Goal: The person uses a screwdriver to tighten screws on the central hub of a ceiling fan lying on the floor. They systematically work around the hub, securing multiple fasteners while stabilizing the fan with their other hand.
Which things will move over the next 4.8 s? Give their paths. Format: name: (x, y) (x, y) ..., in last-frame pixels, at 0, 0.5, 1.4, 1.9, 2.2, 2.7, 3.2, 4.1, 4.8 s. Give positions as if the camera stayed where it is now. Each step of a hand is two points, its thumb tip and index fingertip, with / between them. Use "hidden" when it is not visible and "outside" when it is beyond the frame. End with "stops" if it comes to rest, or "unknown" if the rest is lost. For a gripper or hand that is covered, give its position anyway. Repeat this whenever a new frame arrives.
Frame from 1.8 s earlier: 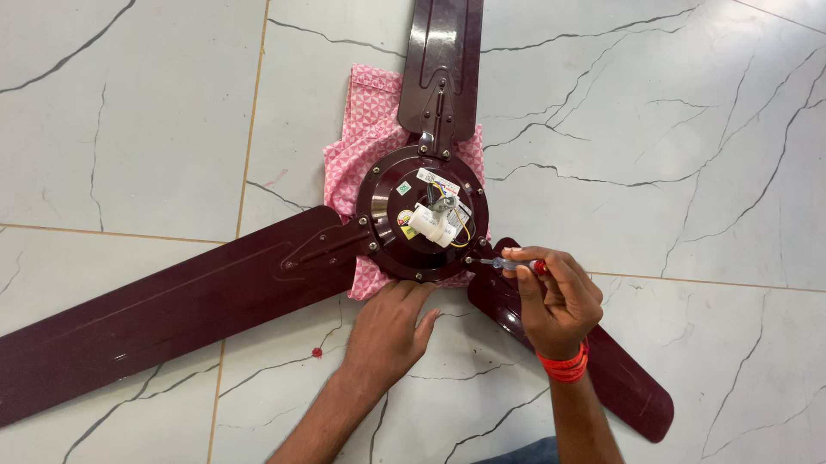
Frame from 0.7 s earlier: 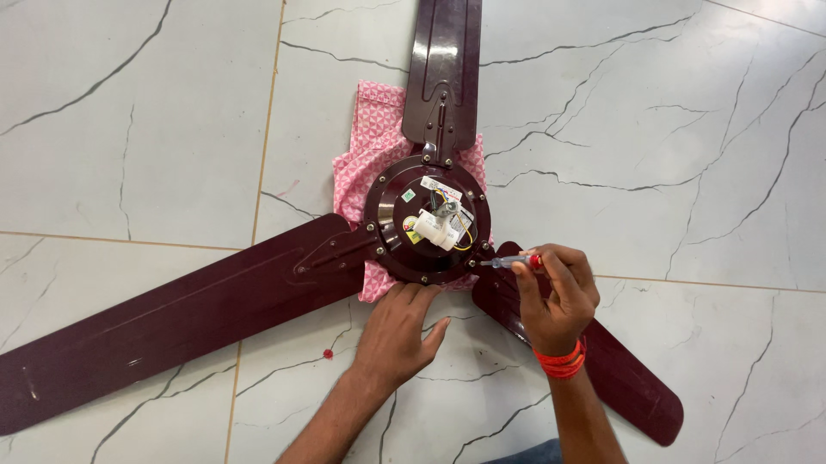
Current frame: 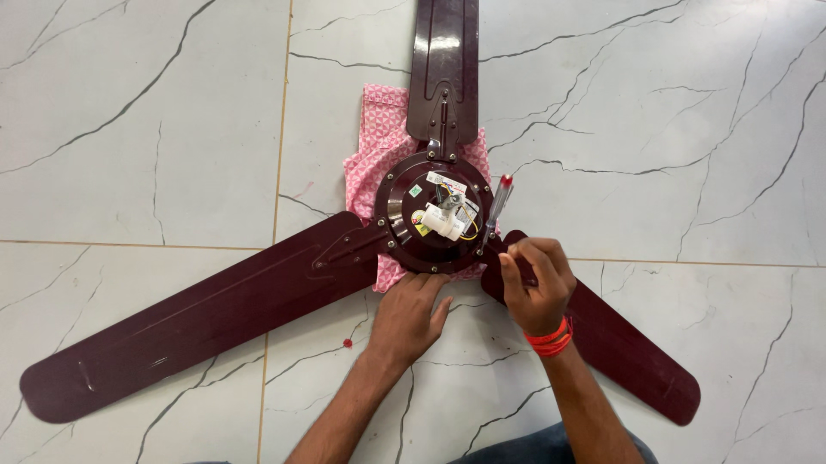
clear screwdriver with red cap: (497, 206) (497, 206) (545, 254) (518, 251) (517, 254) (513, 253) (511, 250) (511, 250) (507, 256)
right hand: (502, 249)/(513, 243) (546, 186)/(557, 174) (554, 255)/(568, 240) (522, 255)/(534, 237) (525, 257)/(545, 237) (511, 259)/(534, 244) (521, 256)/(533, 236) (514, 256)/(536, 234) (496, 261)/(522, 242)

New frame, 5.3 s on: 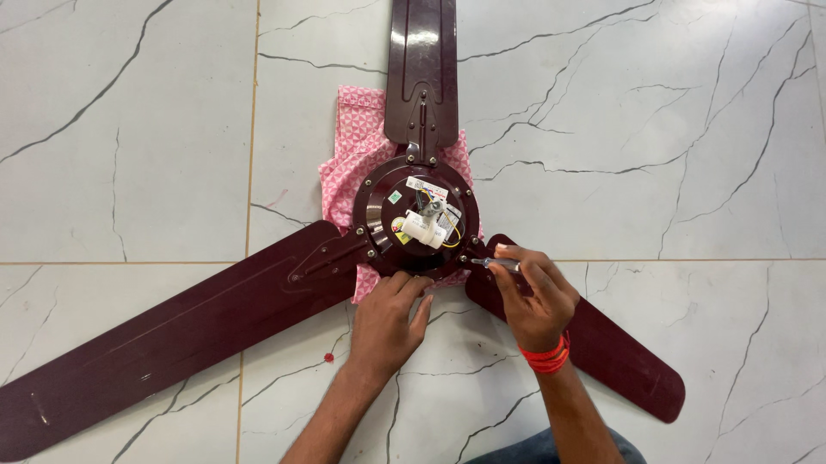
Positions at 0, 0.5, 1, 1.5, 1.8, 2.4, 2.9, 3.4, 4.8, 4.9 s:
clear screwdriver with red cap: (501, 263) (507, 264) (538, 254) (533, 257) (531, 259) (525, 264) (486, 274) (503, 265) (518, 265) (517, 263)
right hand: (494, 262)/(514, 249) (496, 260)/(515, 244) (532, 253)/(528, 239) (468, 271)/(489, 256) (471, 270)/(489, 256) (491, 257)/(515, 235) (458, 262)/(473, 260) (463, 276)/(488, 252) (488, 268)/(512, 262) (488, 268)/(512, 263)

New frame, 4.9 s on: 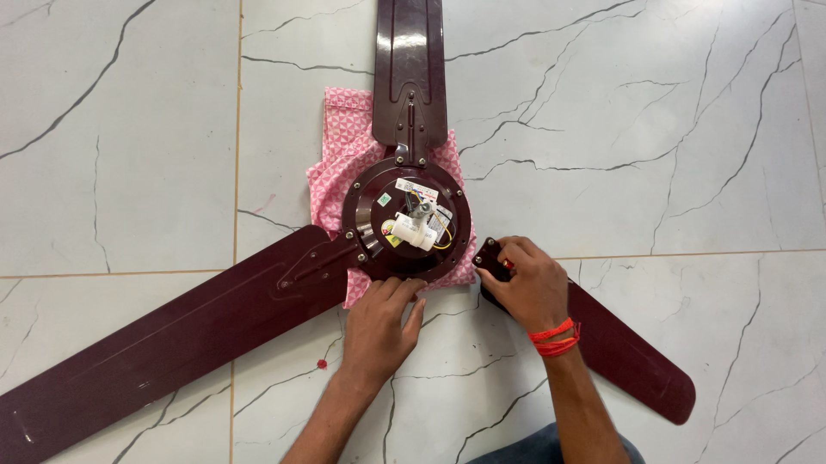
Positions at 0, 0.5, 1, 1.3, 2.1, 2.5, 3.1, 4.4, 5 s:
clear screwdriver with red cap: (507, 264) (512, 256) (546, 270) (479, 266) (415, 241) (415, 245) (406, 224) (389, 243) (389, 231)
left hand: (422, 303)/(421, 284) (420, 302)/(419, 285) (373, 283)/(350, 238) (371, 289)/(348, 251) (367, 305)/(355, 266) stops
right hand: (479, 269)/(503, 263) (495, 259)/(501, 238) (509, 253)/(528, 230) (469, 260)/(476, 238) (407, 235)/(415, 223) (404, 241)/(413, 225) (397, 224)/(419, 180) (398, 228)/(400, 199) (385, 236)/(395, 200)

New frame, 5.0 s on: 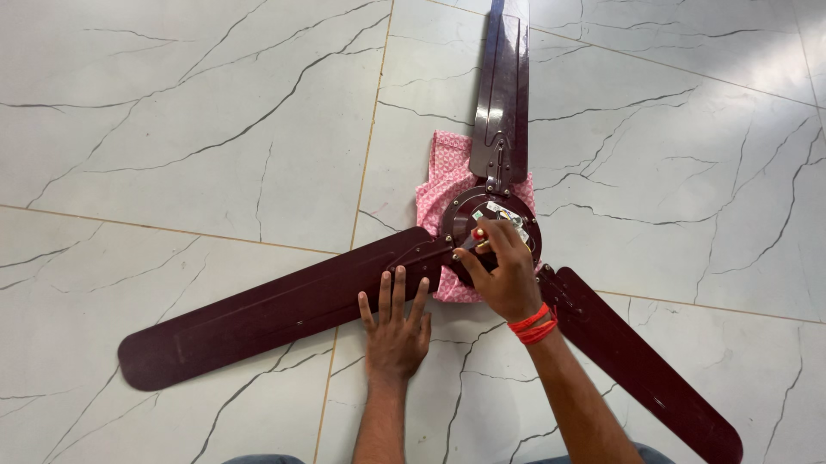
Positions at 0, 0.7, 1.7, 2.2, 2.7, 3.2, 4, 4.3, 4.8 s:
clear screwdriver with red cap: (470, 241) (362, 125) (478, 181) (475, 210) (476, 214) (477, 208) (373, 191) (373, 191) (409, 154)
right hand: (463, 248)/(474, 221) (418, 155)/(425, 159) (471, 197)/(494, 156) (469, 220)/(492, 183) (469, 223)/(490, 182) (480, 213)/(478, 190) (451, 219)/(456, 216) (386, 172)/(392, 175) (413, 163)/(426, 171)

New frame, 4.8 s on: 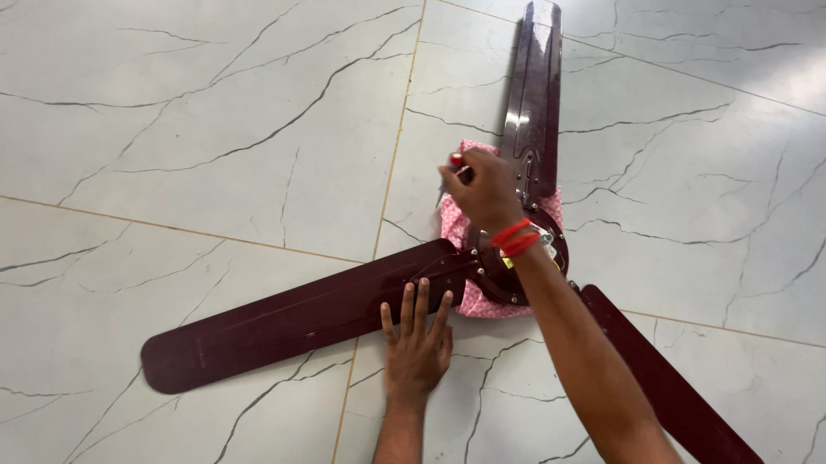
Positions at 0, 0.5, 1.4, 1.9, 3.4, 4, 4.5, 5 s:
clear screwdriver with red cap: (453, 170) (521, 238) (524, 242) (521, 243) (569, 298) (549, 283) stops
left hand: (447, 328)/(448, 291) (451, 329)/(453, 293) (454, 330)/(454, 293) (453, 330)/(454, 293) (433, 326)/(436, 236) (429, 316)/(445, 237) (415, 314)/(431, 232) (401, 297)/(421, 240)
right hand: (443, 171)/(456, 179) (506, 230)/(510, 231) (509, 232)/(512, 232) (510, 235)/(510, 232) (563, 299)/(562, 289) (555, 300)/(556, 288) stops

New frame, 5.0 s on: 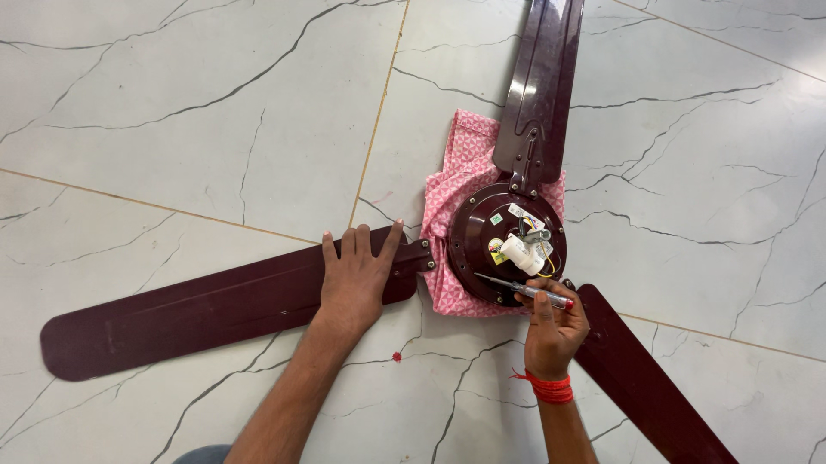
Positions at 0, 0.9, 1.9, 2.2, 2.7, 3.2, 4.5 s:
clear screwdriver with red cap: (534, 293) (621, 293) (558, 281) (551, 284) (548, 279) (551, 278) (596, 219)
maroon fan blade: (232, 305) (260, 283) stops
left hand: (372, 282)/(397, 220) (421, 292)/(464, 250) (430, 291)/(447, 241) (437, 294)/(449, 238) (450, 294)/(445, 238) (458, 282)/(449, 237) (481, 308)/(450, 250)
right hand: (542, 294)/(543, 283) (642, 284)/(634, 284) (546, 274)/(542, 261) (537, 273)/(540, 270) (533, 271)/(541, 258) (537, 270)/(544, 256) (583, 218)/(597, 202)

